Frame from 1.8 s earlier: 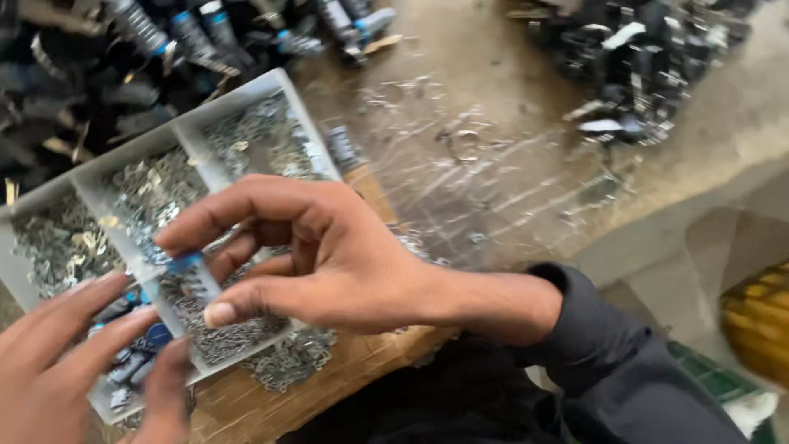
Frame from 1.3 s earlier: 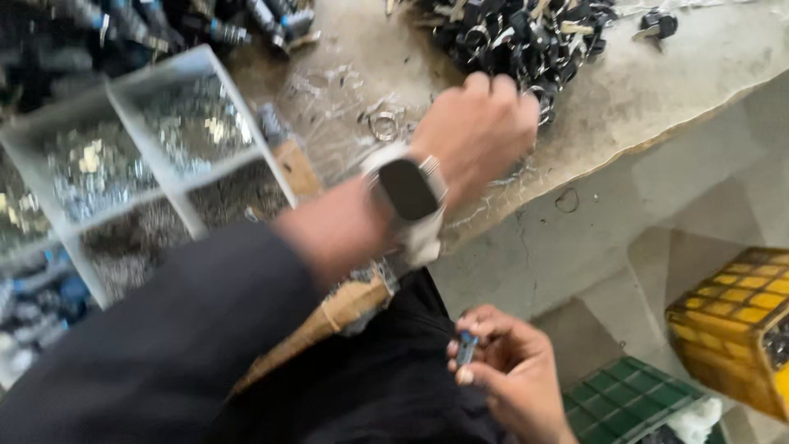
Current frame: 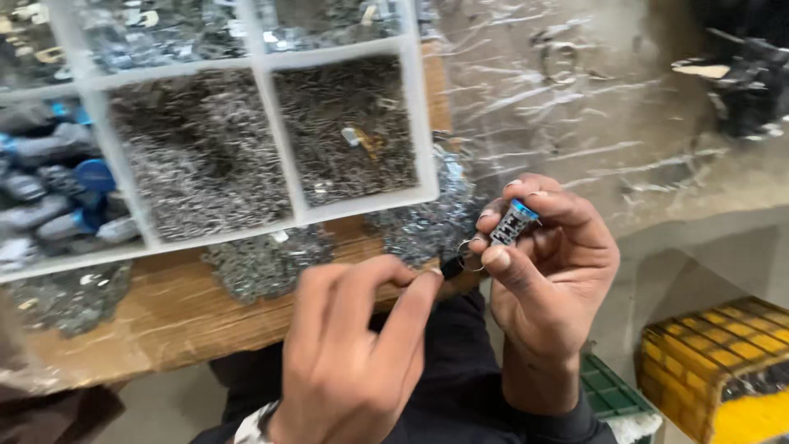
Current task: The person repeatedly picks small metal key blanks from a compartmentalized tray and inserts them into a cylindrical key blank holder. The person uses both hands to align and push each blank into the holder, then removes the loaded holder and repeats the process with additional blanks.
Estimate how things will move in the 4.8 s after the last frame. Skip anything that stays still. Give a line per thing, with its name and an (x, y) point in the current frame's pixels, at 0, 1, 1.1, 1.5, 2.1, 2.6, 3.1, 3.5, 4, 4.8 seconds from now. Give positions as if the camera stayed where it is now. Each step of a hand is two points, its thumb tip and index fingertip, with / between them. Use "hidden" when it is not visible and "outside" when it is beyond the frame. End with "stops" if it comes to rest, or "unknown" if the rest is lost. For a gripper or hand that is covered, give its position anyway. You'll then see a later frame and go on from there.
grey lock cylinder with blue cap: (513, 224) (394, 381) (379, 356) (359, 362) (315, 399) (314, 382) (320, 393) (379, 361) (386, 412) (386, 361)
pair of black-headed keys on a ring: (459, 263) (458, 242) stops
left hand: (396, 321)/(409, 289) (295, 331)/(315, 311) (297, 353)/(302, 329) (330, 358)/(323, 360) (288, 424)/(263, 425) (192, 342)/(123, 304) (201, 369)/(185, 358) (336, 375)/(323, 384) (372, 390)/(363, 354) (372, 365)/(359, 352)
right hand: (496, 254)/(529, 213) (392, 406)/(402, 360) (375, 384)/(386, 335) (363, 384)/(359, 333) (319, 420)/(302, 376) (322, 413)/(306, 351) (336, 420)/(320, 362) (382, 391)/(380, 337) (392, 432)/(386, 388) (389, 393)/(387, 340)

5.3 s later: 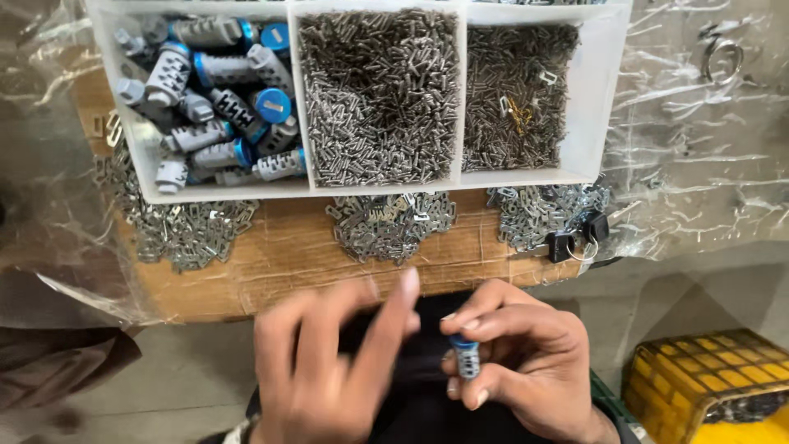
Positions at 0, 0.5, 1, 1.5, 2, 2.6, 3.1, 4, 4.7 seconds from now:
grey lock cylinder with blue cap: (467, 356) (443, 348) (437, 358) (419, 372) (449, 356) (467, 342) (521, 352) (480, 342) (476, 333)
left hand: (395, 314)/(399, 304) (433, 362)/(431, 359) (297, 308)/(271, 294) (293, 318)/(279, 295) (329, 318)/(347, 293) (460, 363)/(464, 360) (477, 281)/(485, 225) (412, 310)/(417, 297) (365, 298)/(362, 306)
right hand: (471, 382)/(469, 332) (441, 380)/(444, 334) (442, 388)/(436, 333) (422, 395)/(420, 351) (446, 382)/(451, 333) (465, 369)/(471, 320) (519, 388)/(524, 335) (477, 368)/(491, 320) (471, 356)/(485, 307)

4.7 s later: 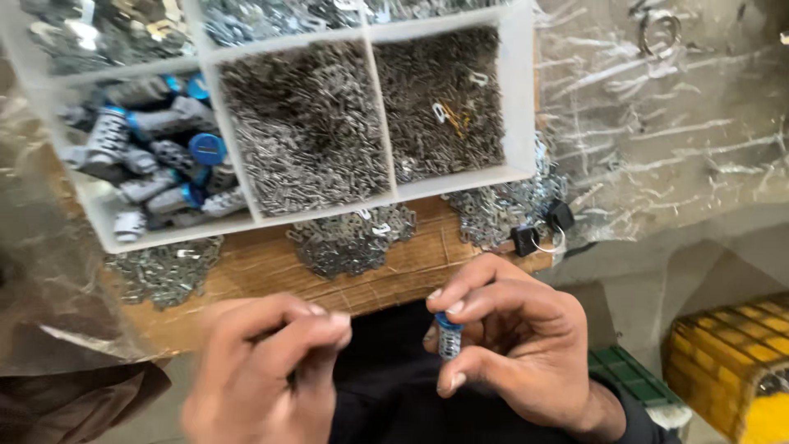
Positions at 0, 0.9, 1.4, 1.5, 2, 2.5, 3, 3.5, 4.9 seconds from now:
grey lock cylinder with blue cap: (449, 337) (586, 338) (524, 294) (431, 322) (419, 359) hidden hidden hidden hidden
pair of black-headed keys on a ring: (542, 232) (542, 232) (296, 318) (334, 358) (377, 370) hidden hidden hidden hidden
left hand: (334, 315)/(328, 324) (520, 352)/(522, 311) (366, 354)/(328, 293) (400, 343)/(376, 328) (361, 388)/(350, 373) (377, 352)/(368, 340) (138, 174)/(88, 124) (143, 155)/(88, 84) (302, 112)/(256, 100)
right hand: (447, 360)/(454, 310) (611, 367)/(598, 309) (541, 298)/(521, 276) (452, 316)/(438, 299) (435, 342)/(433, 312) (465, 377)/(442, 363) (435, 207)/(433, 171) (338, 124)/(321, 75) (355, 120)/(351, 75)

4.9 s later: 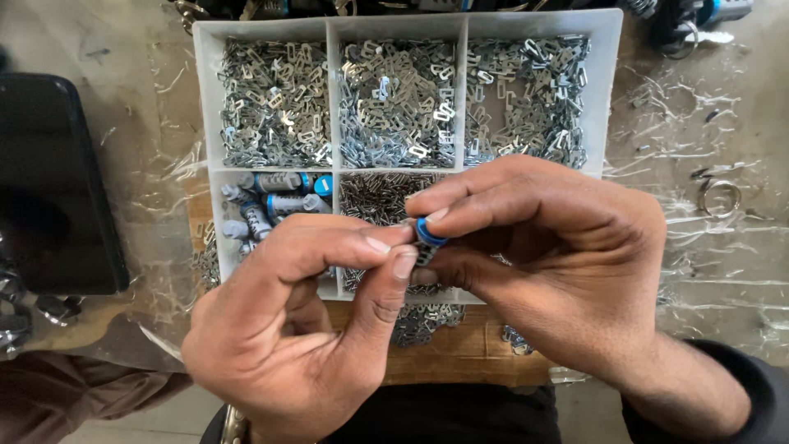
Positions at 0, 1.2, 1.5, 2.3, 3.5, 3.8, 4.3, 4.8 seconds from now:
grey lock cylinder with blue cap: (427, 242) (427, 217) (409, 278) (426, 225) (435, 202) (431, 209) (428, 233) (432, 237)
left hand: (396, 246)/(366, 236) (399, 249)/(382, 229) (418, 280)/(389, 256) (392, 249)/(373, 233) (400, 241)/(384, 213) (400, 245)/(383, 238) (406, 233)/(393, 229) (404, 241)/(392, 229)
right hand: (433, 252)/(439, 226) (439, 235)/(438, 198) (423, 276)/(420, 261) (436, 238)/(435, 194) (438, 225)/(437, 174) (440, 226)/(443, 181) (430, 249)/(441, 218) (430, 251)/(452, 224)

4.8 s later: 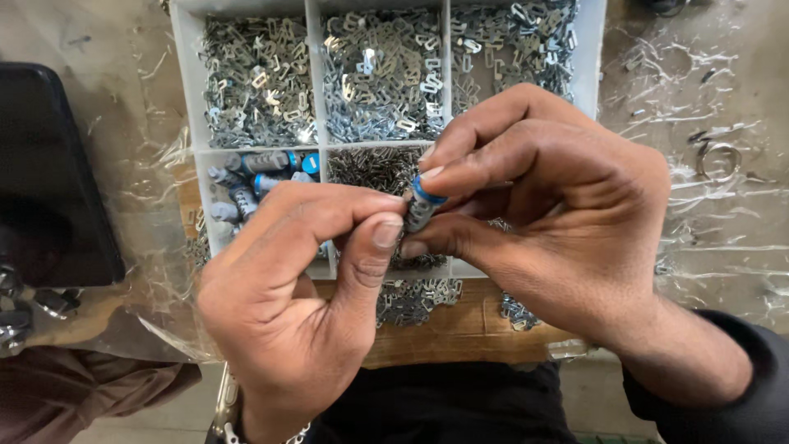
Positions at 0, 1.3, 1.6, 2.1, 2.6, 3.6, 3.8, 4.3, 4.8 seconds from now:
grey lock cylinder with blue cap: (422, 206) (402, 262) (461, 186) (559, 432) (587, 396) (660, 360) (598, 419) (438, 434) (425, 413)
pair of black-headed keys on a ring: hidden hidden hidden hidden outside (582, 321) stops
left hand: (391, 208)/(379, 198) (364, 271)/(336, 229) (244, 198)/(217, 168) outside outside (408, 372)/(430, 355) (354, 371)/(361, 358) (314, 353)/(280, 310) (312, 382)/(309, 361)
right hand: (420, 221)/(441, 191) (417, 267)/(434, 253) (461, 250)/(476, 152) outside/(582, 421) (577, 421)/(615, 384) (648, 400)/(698, 359) outside/(613, 394) outside/(439, 405) (423, 438)/(425, 395)

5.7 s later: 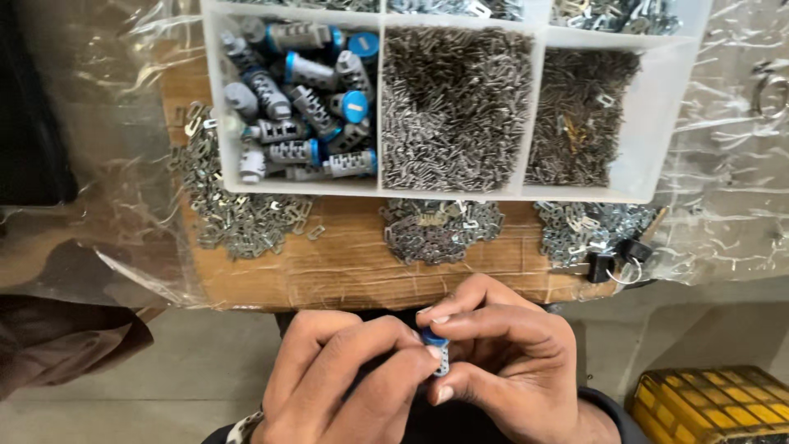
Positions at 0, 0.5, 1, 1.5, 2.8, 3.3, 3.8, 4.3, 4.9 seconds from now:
grey lock cylinder with blue cap: (436, 353) (416, 360) (427, 350) hidden (492, 352) (485, 418) (572, 374) (519, 362) (471, 357)
left hand: (418, 354)/(421, 344) (396, 371)/(384, 363) (404, 391)/(420, 373) (389, 425)/(398, 394) (494, 348)/(496, 347) (465, 405)/(441, 355) (519, 303)/(538, 270) (503, 355)/(524, 350) (461, 388)/(476, 368)
right hand: (437, 378)/(438, 326) (420, 389)/(412, 336) (432, 386)/(427, 337) (413, 412)/(396, 370) (490, 382)/(498, 334) (490, 425)/(493, 384) (569, 405)/(583, 354) (517, 389)/(534, 338) (472, 390)/(473, 338)

